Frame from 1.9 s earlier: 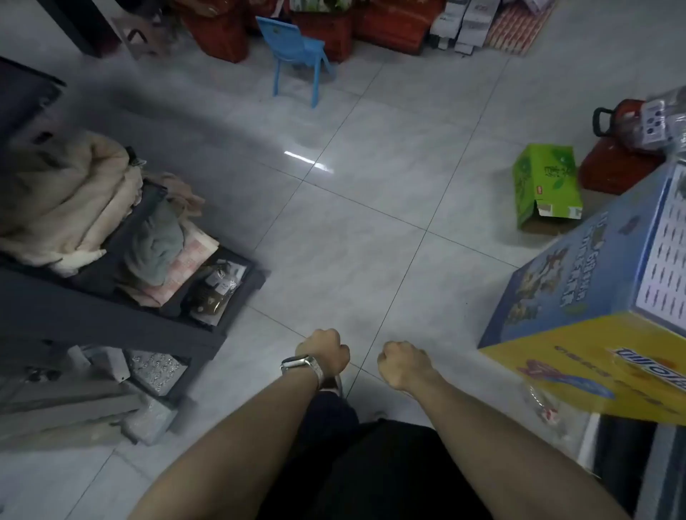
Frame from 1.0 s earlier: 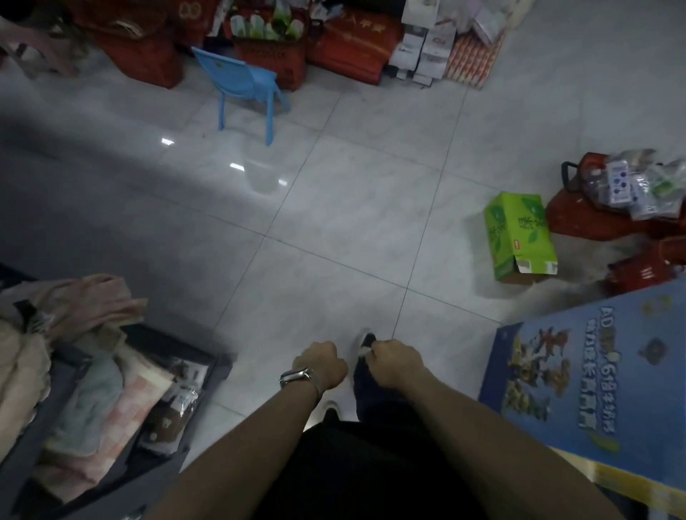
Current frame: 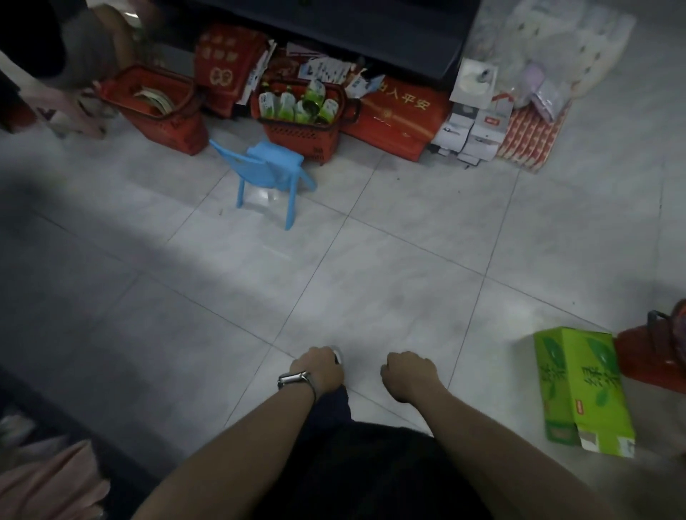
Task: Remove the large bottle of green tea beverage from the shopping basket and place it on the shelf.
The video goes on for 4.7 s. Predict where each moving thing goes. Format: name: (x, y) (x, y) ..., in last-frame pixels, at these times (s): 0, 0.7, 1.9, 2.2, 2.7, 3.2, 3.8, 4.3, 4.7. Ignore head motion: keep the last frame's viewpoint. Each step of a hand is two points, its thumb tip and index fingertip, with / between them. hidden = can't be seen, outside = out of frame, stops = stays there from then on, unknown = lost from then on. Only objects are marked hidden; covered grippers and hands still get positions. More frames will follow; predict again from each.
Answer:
left hand: (334, 365)/(330, 372) (343, 213)/(339, 218) (293, 78)/(289, 76) (292, 58)/(288, 67) (284, 15)/(283, 22) (276, 5)/(272, 18) (270, 30)/(274, 43) (294, 65)/(295, 69) (306, 74)/(309, 75)
right hand: (388, 365)/(394, 368) (379, 206)/(382, 212) (325, 71)/(328, 79) (321, 51)/(324, 62) (308, 17)/(312, 29) (298, 16)/(301, 28) (290, 25)/(294, 37) (311, 71)/(315, 72) (318, 75)/(321, 76)

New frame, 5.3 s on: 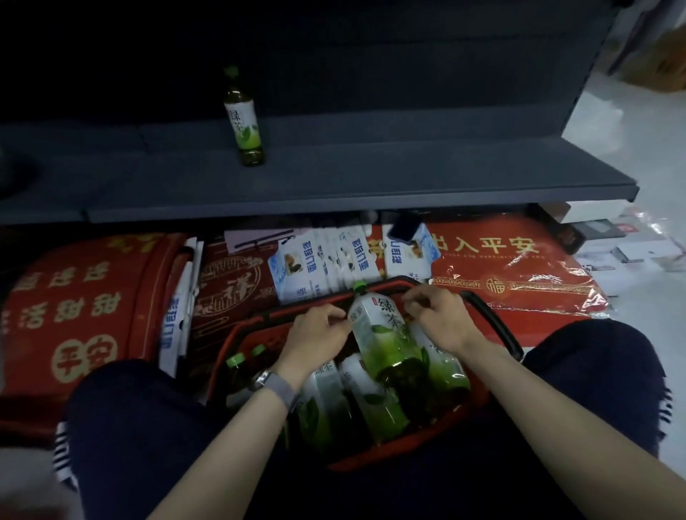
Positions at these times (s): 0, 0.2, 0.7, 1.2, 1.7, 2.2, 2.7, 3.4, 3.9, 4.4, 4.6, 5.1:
large green tea bottle: (382, 337) (382, 337) (384, 336) (383, 336) (349, 306) (347, 284) (343, 213) outside outside outside stops
left hand: (353, 319)/(349, 312) (363, 328)/(351, 327) (388, 316)/(373, 323) (397, 322)/(374, 325) (356, 303)/(339, 303) (349, 280)/(346, 276) (332, 201)/(339, 186) outside outside outside outside outside
right hand: (412, 303)/(404, 302) (406, 307)/(400, 314) (401, 308)/(391, 312) (400, 299)/(400, 312) (375, 282)/(364, 293) (347, 299)/(337, 296) (342, 229)/(334, 231) outside outside outside outside outside

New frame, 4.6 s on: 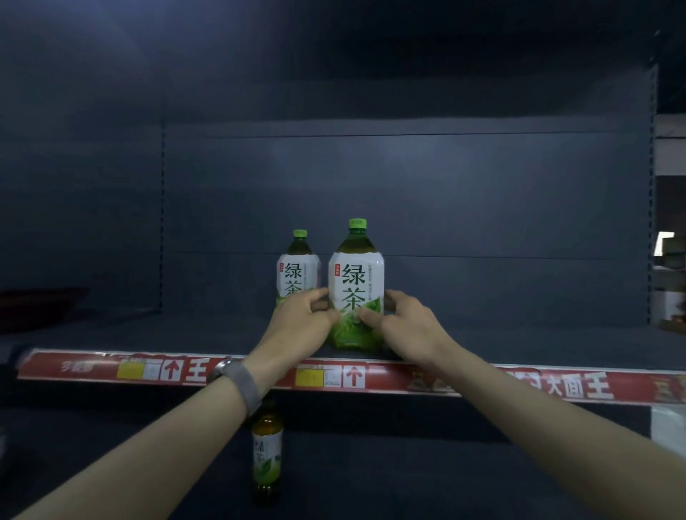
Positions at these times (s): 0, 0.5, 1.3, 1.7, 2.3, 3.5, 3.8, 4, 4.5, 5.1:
large green tea bottle: (356, 287) (355, 285) (340, 282) stops
left hand: (343, 310)/(348, 288) (343, 326)/(352, 311) (340, 326)/(344, 316) (332, 325)/(337, 320) (320, 314)/(324, 318) outside outside outside outside outside
right hand: (361, 309)/(368, 296) (363, 316)/(358, 306) (334, 298)/(344, 300) (323, 308)/(338, 297) (354, 309)/(359, 309) outside outside outside outside outside

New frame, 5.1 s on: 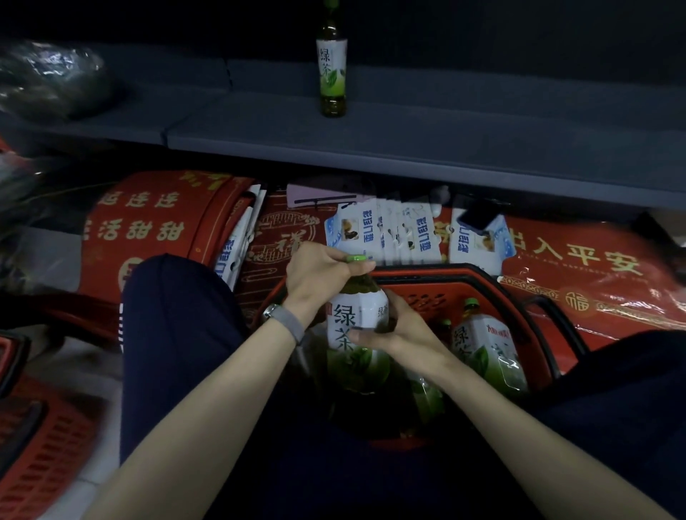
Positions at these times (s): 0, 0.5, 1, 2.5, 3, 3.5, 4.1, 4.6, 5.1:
large green tea bottle: (358, 328) (380, 307) (404, 278) outside outside outside outside outside outside
left hand: (376, 262)/(362, 266) (376, 248)/(378, 252) (402, 273)/(401, 262) outside outside outside outside outside outside
right hand: (346, 336)/(363, 293) (377, 314)/(389, 282) (397, 288)/(409, 252) outside outside outside outside outside outside

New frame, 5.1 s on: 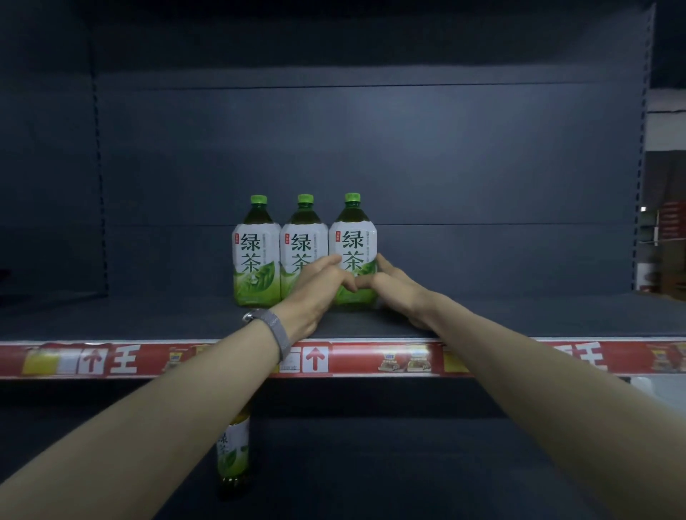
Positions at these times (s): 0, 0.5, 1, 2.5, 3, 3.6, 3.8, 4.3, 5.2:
large green tea bottle: hidden hidden hidden outside outside outside outside outside (452, 490)
left hand: (361, 290)/(347, 256) (352, 292)/(350, 262) (335, 282)/(348, 282) outside outside outside outside outside (413, 487)/(415, 409)
right hand: (349, 284)/(353, 258) (350, 288)/(359, 259) (379, 291)/(372, 292) outside outside outside outside outside (471, 514)/(434, 408)

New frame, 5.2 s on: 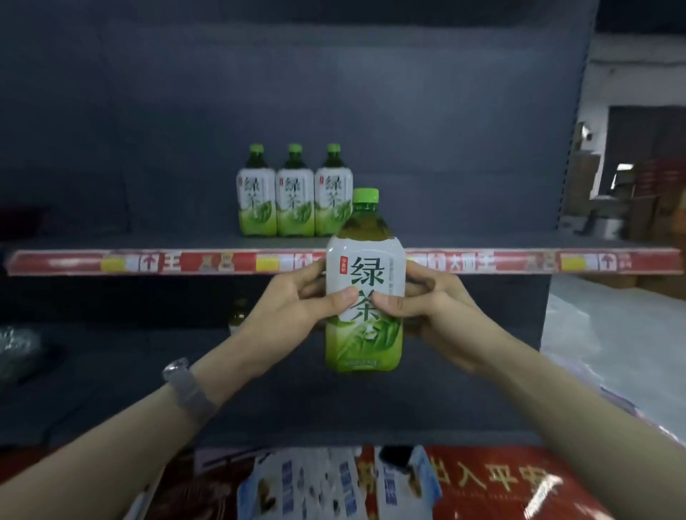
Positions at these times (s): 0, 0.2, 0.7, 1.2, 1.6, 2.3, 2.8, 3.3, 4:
large green tea bottle: (364, 288) (373, 212) (387, 183) (391, 193) (389, 193) (386, 192) (379, 193) (372, 194) (373, 190)
left hand: (350, 296)/(356, 267) (361, 219)/(364, 194) (379, 184)/(382, 171) (386, 193)/(385, 180) (383, 204)/(383, 194) (387, 216)/(390, 202) (382, 224)/(380, 208) (378, 225)/(376, 216) (365, 213)/(367, 202)
right hand: (375, 303)/(366, 266) (384, 220)/(373, 190) (394, 184)/(393, 163) (396, 196)/(395, 179) (397, 194)/(411, 184) (387, 196)/(394, 194) (385, 191)/(380, 196) (381, 192)/(375, 197) (392, 218)/(390, 218)

